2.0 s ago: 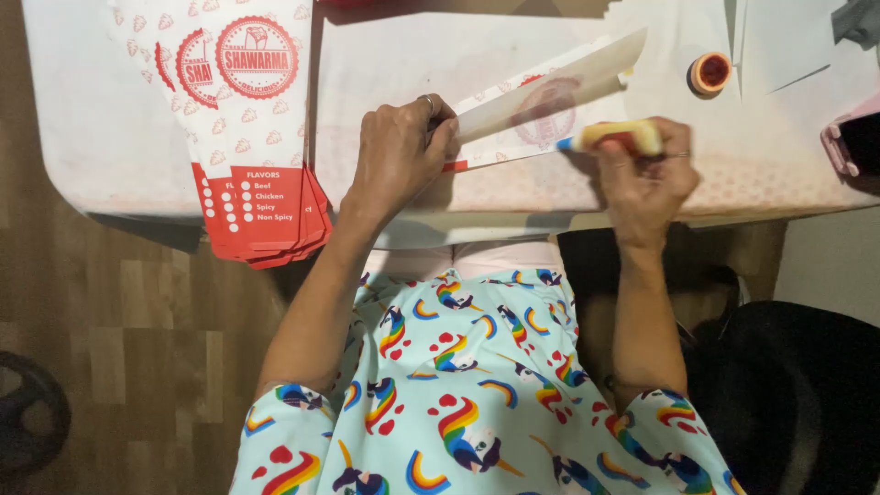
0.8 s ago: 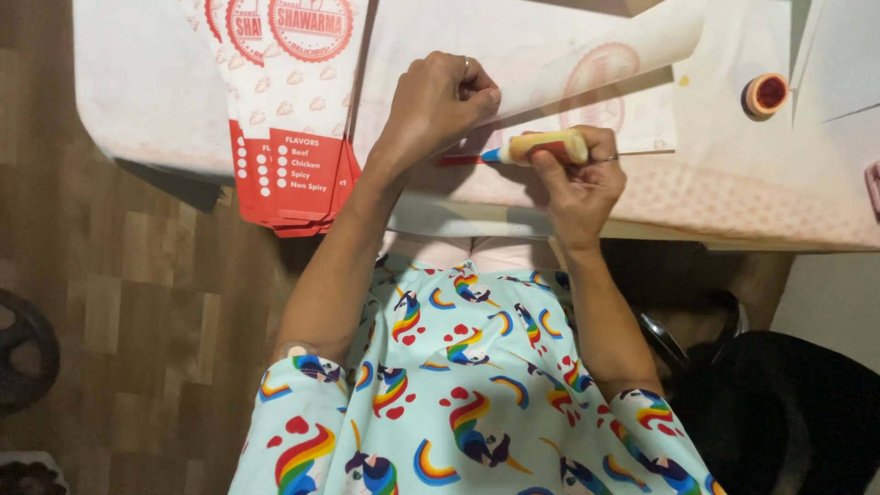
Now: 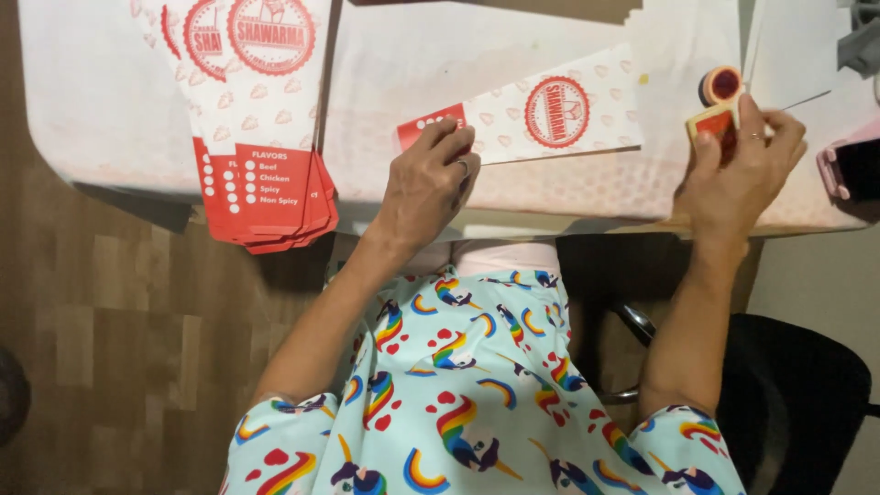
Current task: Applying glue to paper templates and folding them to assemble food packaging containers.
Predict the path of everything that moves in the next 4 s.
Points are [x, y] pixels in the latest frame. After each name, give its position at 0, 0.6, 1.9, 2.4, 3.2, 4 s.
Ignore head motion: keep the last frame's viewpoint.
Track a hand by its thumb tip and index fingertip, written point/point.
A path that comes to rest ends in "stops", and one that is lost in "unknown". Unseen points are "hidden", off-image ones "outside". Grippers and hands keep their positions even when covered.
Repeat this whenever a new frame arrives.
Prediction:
glue bottle with blue tip: [711, 133] [723, 141] [723, 141] [723, 141] [723, 141] [664, 142]
red and white shawarma paper template: [523, 117] [520, 114] [517, 114] [518, 118] [239, 71] [245, 89]
red and white shawarma paper template: hidden hidden hidden hidden [516, 87] [547, 106]
left hand: [473, 145]/[459, 168] [471, 145]/[466, 157] [477, 152]/[412, 93] [516, 216]/[512, 144] [259, 91]/[262, 72] [471, 116]/[465, 118]
right hand: [713, 128]/[734, 99] [591, 139]/[588, 148] [555, 144]/[577, 59] [680, 138]/[675, 43] [556, 120]/[544, 95] [646, 139]/[684, 126]

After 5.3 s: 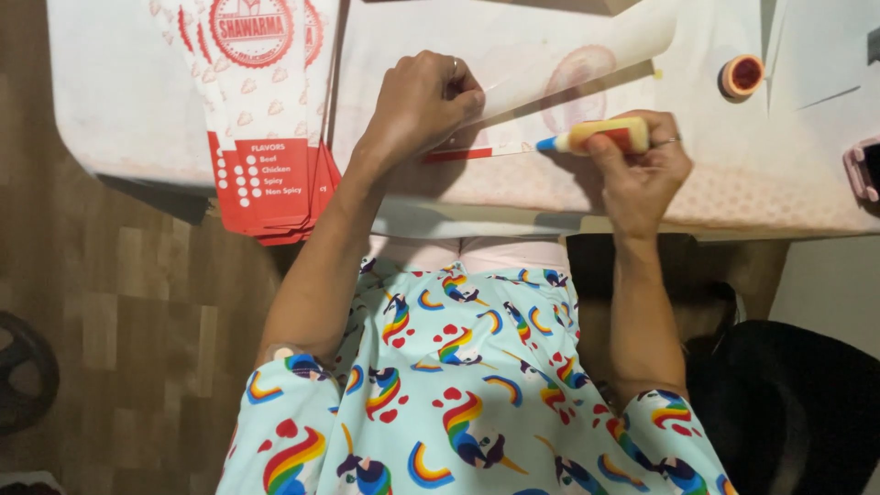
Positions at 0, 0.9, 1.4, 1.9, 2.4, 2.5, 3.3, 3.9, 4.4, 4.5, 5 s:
glue bottle with blue tip: [601, 138] [731, 137] [738, 138] [738, 138] [738, 138] [738, 138] [732, 145] [681, 144] [638, 143] [630, 141] [671, 138]
red and white shawarma paper template: [543, 94] [538, 108] [538, 104] [539, 107] [453, 120] [277, 60] [244, 93] stops
red and white shawarma paper template: hidden hidden hidden hidden hidden outside [526, 104] [528, 102] [525, 101] [527, 101] [550, 98]
left hand: [473, 99]/[469, 108] [491, 170]/[493, 149] [485, 179]/[497, 148] [527, 208]/[515, 132] [392, 148]/[380, 105] [264, 99]/[212, 59] [479, 137]/[475, 131] [484, 126]/[466, 143] [478, 135]/[473, 131] [478, 129]/[471, 125] [471, 82]/[467, 87]
right hand: [593, 129]/[621, 122] [744, 122]/[761, 88] [543, 197]/[575, 117] [650, 136]/[660, 102] outside outside [714, 146]/[740, 145] [672, 141]/[716, 132] [623, 142]/[665, 125] [614, 141]/[653, 124] [654, 127]/[684, 131]

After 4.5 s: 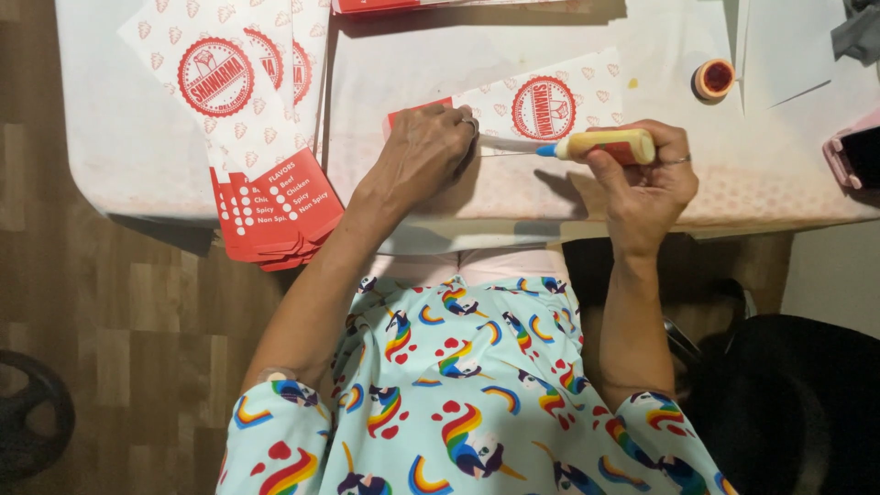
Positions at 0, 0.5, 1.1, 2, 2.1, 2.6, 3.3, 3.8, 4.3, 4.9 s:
glue bottle with blue tip: [605, 146] [646, 140] [695, 143] [450, 145] [531, 126] [709, 135] stops
red and white shawarma paper template: [509, 115] [530, 111] [525, 106] [519, 100] [512, 100] [509, 116] [508, 117] [504, 136] [302, 102] [261, 132]
red and white shawarma paper template: hidden hidden hidden hidden hidden hidden hidden hidden outside [506, 118]
left hand: [465, 144]/[458, 142] [454, 101]/[451, 107] [447, 94]/[443, 111] [443, 94]/[421, 110] [458, 95]/[437, 114] [498, 185]/[505, 135] [520, 221]/[488, 136] [497, 205]/[508, 167] [262, 132]/[229, 98] [476, 162]/[462, 149]
right hand: [592, 147]/[628, 128] [632, 132]/[660, 133] [683, 134]/[714, 139] [458, 144]/[480, 134] [538, 127]/[559, 117] [639, 138]/[670, 107] [555, 172]/[614, 93] [600, 49]/[629, 15] outside [694, 143]/[730, 148]

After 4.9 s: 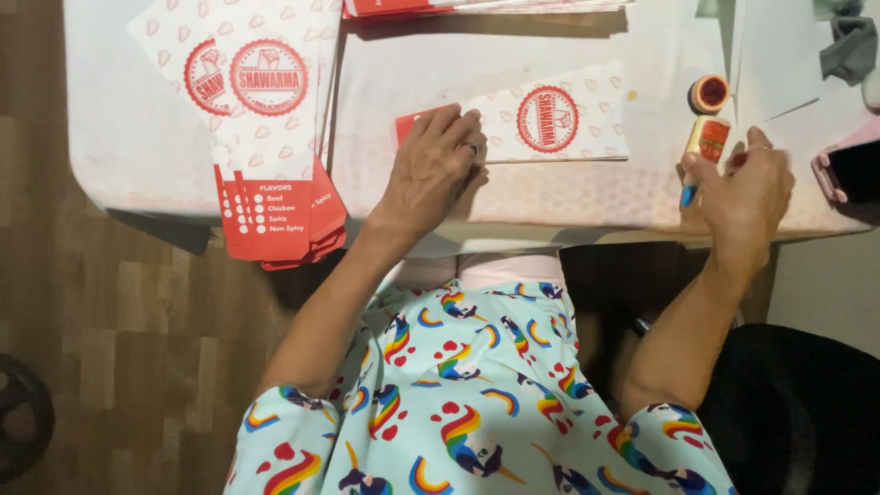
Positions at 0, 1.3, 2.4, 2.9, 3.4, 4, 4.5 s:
glue bottle with blue tip: [704, 148] [700, 156] [466, 150] [710, 161] stops
red and white shawarma paper template: [512, 125] [532, 123] [517, 101] [511, 126] stops
left hand: [481, 168]/[467, 155] [463, 116]/[460, 117] [461, 115]/[461, 117] [473, 173]/[470, 166] [466, 159]/[469, 158] [463, 160]/[462, 166] [477, 172]/[485, 159]
right hand: [690, 155]/[725, 160] [694, 143]/[720, 147] [471, 146]/[489, 136] [704, 145]/[749, 114] [555, 155]/[554, 155] [560, 153]/[560, 157] [534, 186]/[534, 148]

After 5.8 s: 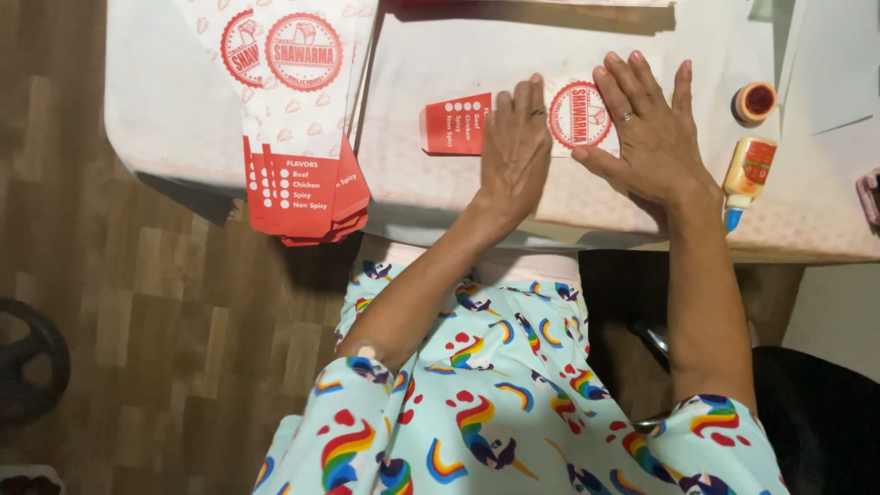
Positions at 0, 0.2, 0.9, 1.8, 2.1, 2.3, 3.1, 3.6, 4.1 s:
glue bottle with blue tip: [748, 172] [748, 172] [748, 172] [748, 172] [748, 172] [748, 172] [680, 162] [739, 165] [710, 158]
red and white shawarma paper template: [547, 117] [543, 121] [541, 116] [469, 118] [303, 92] stops
red and white shawarma paper template: hidden hidden hidden hidden [529, 2] [541, 115] [570, 121] stops
left hand: [530, 117]/[536, 78] [458, 141]/[455, 95] [472, 155]/[495, 102] [410, 155]/[387, 112] [285, 113]/[243, 103] [398, 127]/[395, 85] [476, 121]/[481, 121] [482, 121]/[480, 121] [484, 111]/[480, 116]
right hand: [579, 152]/[598, 71] [580, 151]/[604, 65] [604, 141]/[667, 54] [604, 3]/outside [586, 28]/[569, 21] [576, 142]/[572, 125] [663, 161]/[705, 149] [720, 148]/[751, 160] [696, 149]/[727, 158]

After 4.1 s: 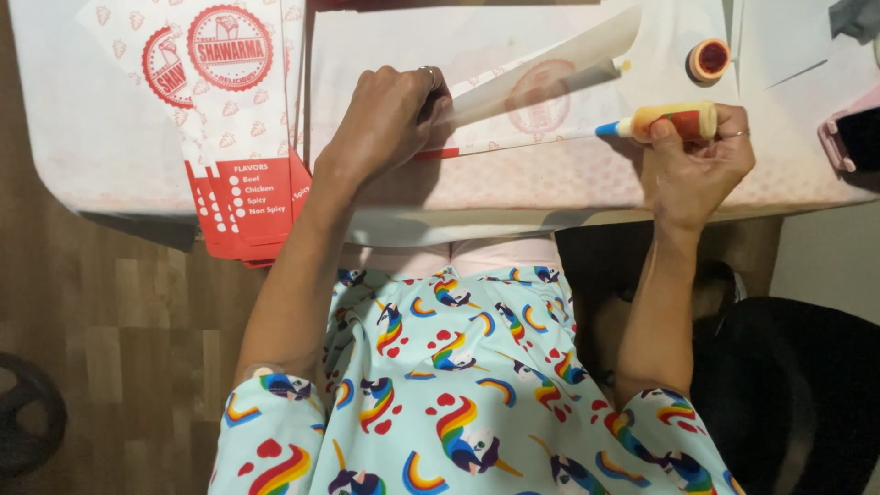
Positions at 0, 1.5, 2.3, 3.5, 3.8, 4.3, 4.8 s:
glue bottle with blue tip: [667, 124] hidden [685, 120] stops
red and white shawarma paper template: [520, 100] [491, 109] [498, 108] [494, 111] [493, 109] [499, 104] [497, 119]
left hand: [433, 101]/[431, 107] [450, 138]/[437, 153] [432, 148]/[435, 156] [452, 121]/[457, 74] [398, 150]/[375, 104] [437, 151]/[450, 117] [487, 215]/[478, 151]
right hand: [653, 115]/[685, 121] [615, 123]/[621, 111] [576, 130]/[575, 139] [520, 138]/[523, 56] [546, 120]/[575, 32] [556, 95]/[614, 23] [606, 160]/[664, 106]

